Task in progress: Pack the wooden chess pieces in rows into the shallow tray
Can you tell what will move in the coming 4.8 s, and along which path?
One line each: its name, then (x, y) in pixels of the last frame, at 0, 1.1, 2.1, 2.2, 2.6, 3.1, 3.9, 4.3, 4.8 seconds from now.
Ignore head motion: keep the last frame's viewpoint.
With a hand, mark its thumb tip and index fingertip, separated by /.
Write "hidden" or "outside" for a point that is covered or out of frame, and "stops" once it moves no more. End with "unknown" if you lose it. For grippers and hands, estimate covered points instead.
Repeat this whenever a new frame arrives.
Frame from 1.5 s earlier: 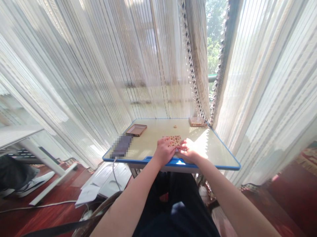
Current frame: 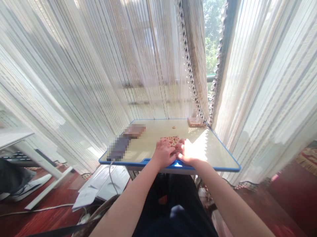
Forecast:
left hand: (176, 155)/(176, 151) (175, 152)/(173, 152) (172, 149)/(172, 152) (172, 149)/(172, 151) (171, 149)/(171, 152) (160, 145)/(162, 145) (164, 148)/(164, 148) (163, 139)/(164, 140) (165, 125)/(166, 125)
right hand: (178, 153)/(175, 149) (180, 149)/(178, 146) (180, 148)/(179, 148) (180, 148)/(179, 148) (181, 147)/(179, 148) (174, 152)/(173, 148) (174, 151)/(172, 149) (175, 145)/(171, 145) (175, 128)/(173, 127)

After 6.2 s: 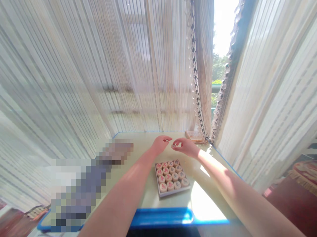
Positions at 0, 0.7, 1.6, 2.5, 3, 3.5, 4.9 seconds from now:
left hand: (166, 142)/(172, 140) (175, 188)/(175, 180) (179, 193)/(181, 187) (171, 185)/(175, 181) (157, 175)/(160, 170) (156, 170)/(159, 168) (154, 173)/(160, 170)
right hand: (173, 147)/(173, 145) (182, 184)/(179, 176) (181, 188)/(178, 180) (187, 183)/(182, 177) (187, 179)/(183, 174) (188, 169)/(185, 166) (187, 175)/(180, 173)

